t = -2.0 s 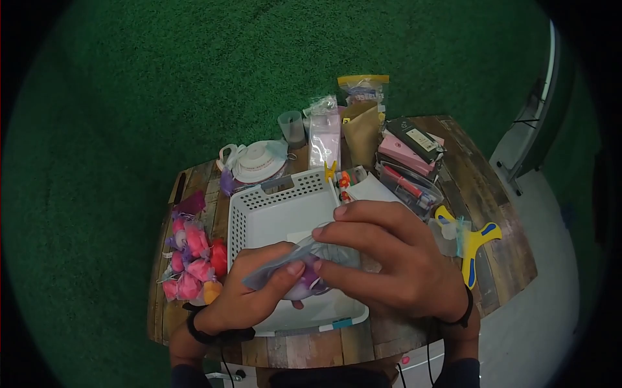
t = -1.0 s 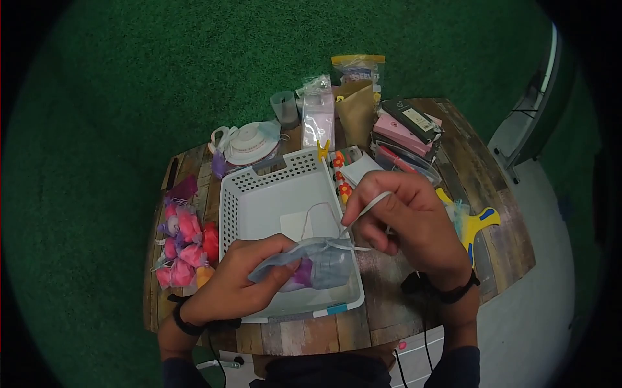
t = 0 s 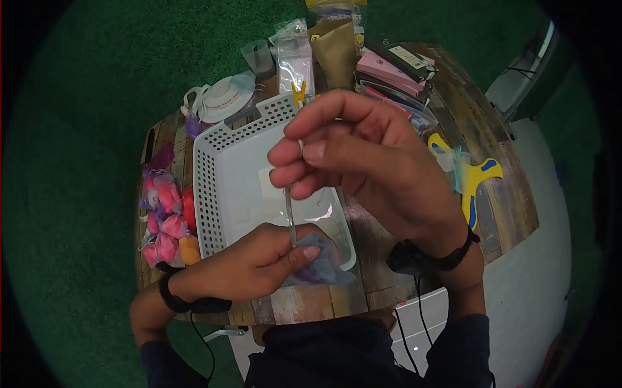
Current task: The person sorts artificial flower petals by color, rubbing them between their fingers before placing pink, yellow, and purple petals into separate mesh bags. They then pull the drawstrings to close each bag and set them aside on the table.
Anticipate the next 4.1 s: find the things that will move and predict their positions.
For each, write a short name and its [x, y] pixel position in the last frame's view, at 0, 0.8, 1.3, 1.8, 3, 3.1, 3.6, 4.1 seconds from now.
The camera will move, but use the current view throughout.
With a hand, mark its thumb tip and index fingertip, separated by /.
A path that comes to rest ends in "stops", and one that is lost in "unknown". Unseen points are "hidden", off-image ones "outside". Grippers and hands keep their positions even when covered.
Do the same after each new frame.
blue-gray mesh bag with purple petals: [319, 266] [234, 225] [243, 235] [286, 164] [288, 218] [284, 207] [295, 100] [315, 216]
left hand: [318, 254]/[331, 253] [185, 175]/[220, 191] [224, 188]/[235, 216] [244, 110]/[253, 133] [264, 158]/[290, 177] [259, 143]/[283, 167] [204, 71]/[258, 94] [286, 180]/[300, 198]
right hand: [317, 143]/[290, 130] [317, 151]/[312, 152] [297, 201]/[300, 196] [263, 232]/[270, 223] [321, 153]/[319, 150] [319, 152]/[319, 148] [276, 175]/[268, 161] [292, 162]/[282, 153]

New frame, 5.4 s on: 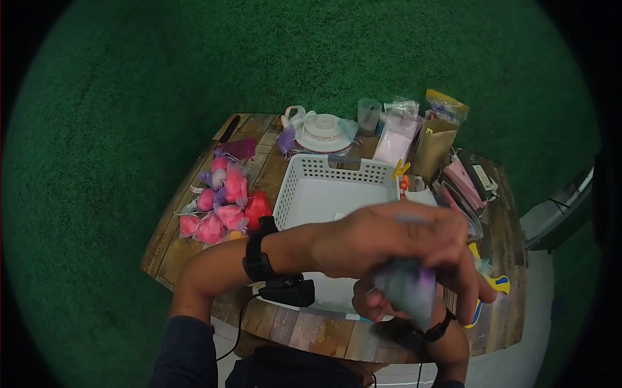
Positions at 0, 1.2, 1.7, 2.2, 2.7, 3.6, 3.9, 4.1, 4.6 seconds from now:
blue-gray mesh bag with purple petals: [406, 286] [320, 243] stops
bunch of pink and yellow petal bags: [214, 222] [214, 222] [216, 232] [183, 209] [174, 201] [250, 188] [305, 240] stops
bunch of red, pink and white petal bags: [234, 185] [234, 185] [237, 186] [232, 175] [230, 180] [312, 173] [357, 241] stops
left hand: [457, 210]/[435, 273] [227, 242]/[217, 199] [234, 241]/[232, 210] [186, 198]/[186, 189] [167, 175]/[171, 178] [240, 141]/[260, 149] [290, 157]/[296, 161] [254, 139]/[254, 136] [243, 151]/[236, 144]
right hand: [426, 265]/[394, 255] [293, 229]/[290, 214] [261, 242]/[234, 196] [221, 182]/[220, 142] [229, 197]/[212, 168] [289, 161]/[281, 139] [359, 240]/[351, 197] [380, 261]/[376, 219] [362, 337]/[358, 303]

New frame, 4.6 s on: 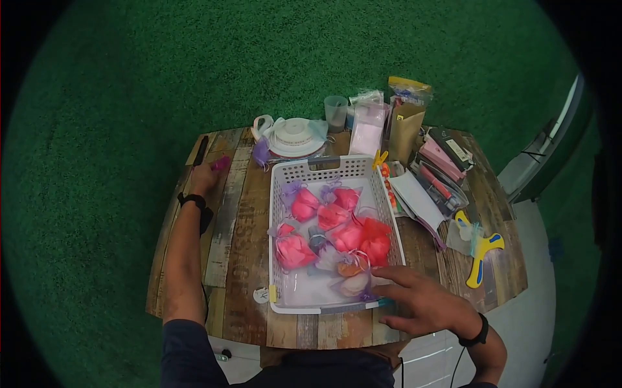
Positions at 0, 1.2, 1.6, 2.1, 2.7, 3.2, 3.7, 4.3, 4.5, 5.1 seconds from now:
white plastic basket: [334, 234] [334, 234] [334, 234] [334, 234] [334, 234] [334, 234] [339, 239] [328, 238] [295, 247] [236, 240]
bunch of pink and yellow petal bags: [305, 247] [305, 247] [305, 247] [305, 247] [314, 250] [328, 278] stops
bunch of red, pink and white petal bags: [353, 236] [353, 236] [353, 236] [353, 236] [349, 239] [356, 247] [294, 249] stops
empty magenta mesh bag: [220, 164] [335, 188] [312, 185] [312, 185] [312, 185] [322, 183] [258, 204] stops
empty lavender mesh bag: [260, 151] [348, 185] [337, 177] stops
empty pale blue mesh bag: [318, 130] [318, 130] [322, 128] [337, 124] hidden hidden hidden [312, 217] stops
left hand: [219, 171]/[210, 165] [340, 189]/[346, 170] [326, 129]/[329, 118] [328, 125]/[329, 121] [317, 300]/[334, 272] [319, 215]/[324, 191] [294, 210]/[297, 191] [254, 246]/[264, 223] [220, 248]/[220, 227] [175, 310]/[165, 264]
right hand: [388, 320]/[376, 292] [410, 274]/[408, 258] [406, 287]/[405, 267] [392, 315]/[392, 298] [349, 245]/[339, 215] [356, 230]/[364, 224] [377, 215]/[375, 197] [390, 255]/[384, 246] [354, 262]/[348, 253] [280, 249]/[272, 218]

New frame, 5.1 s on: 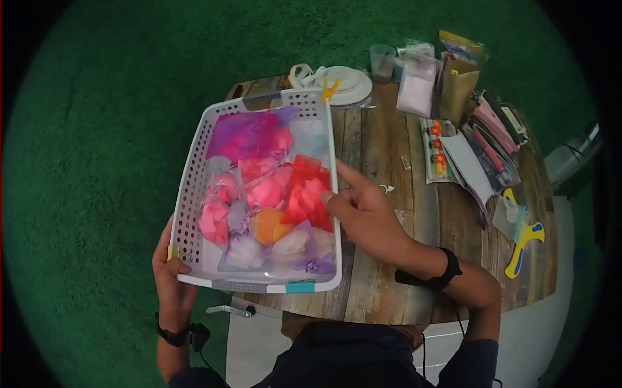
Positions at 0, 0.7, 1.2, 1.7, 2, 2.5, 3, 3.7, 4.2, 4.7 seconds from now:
white plastic basket: [262, 190] [302, 201] [315, 210] [309, 205] [305, 205] [241, 159] [246, 122] [263, 134] [248, 130] [241, 129]
sheer pouch with teal drawstring: [510, 217] [510, 218] [365, 143] [298, 237] [239, 142] stops
left hand: [186, 270]/[179, 217] [204, 253]/[205, 211] [231, 272]/[239, 242] [274, 301]/[273, 279] [282, 293]/[286, 285] [218, 235]/[222, 229] [231, 180]/[223, 173] [240, 199]/[234, 193] [225, 190]/[217, 184] [220, 195]/[215, 189]
right hand: [315, 203]/[308, 164] [523, 215]/[530, 205] [428, 199]/[437, 179] [331, 252]/[334, 240] [373, 242]/[375, 234] [428, 204]/[430, 200] [416, 234]/[418, 226] [403, 241]/[405, 233] [401, 241]/[402, 233] [398, 205]/[396, 196]

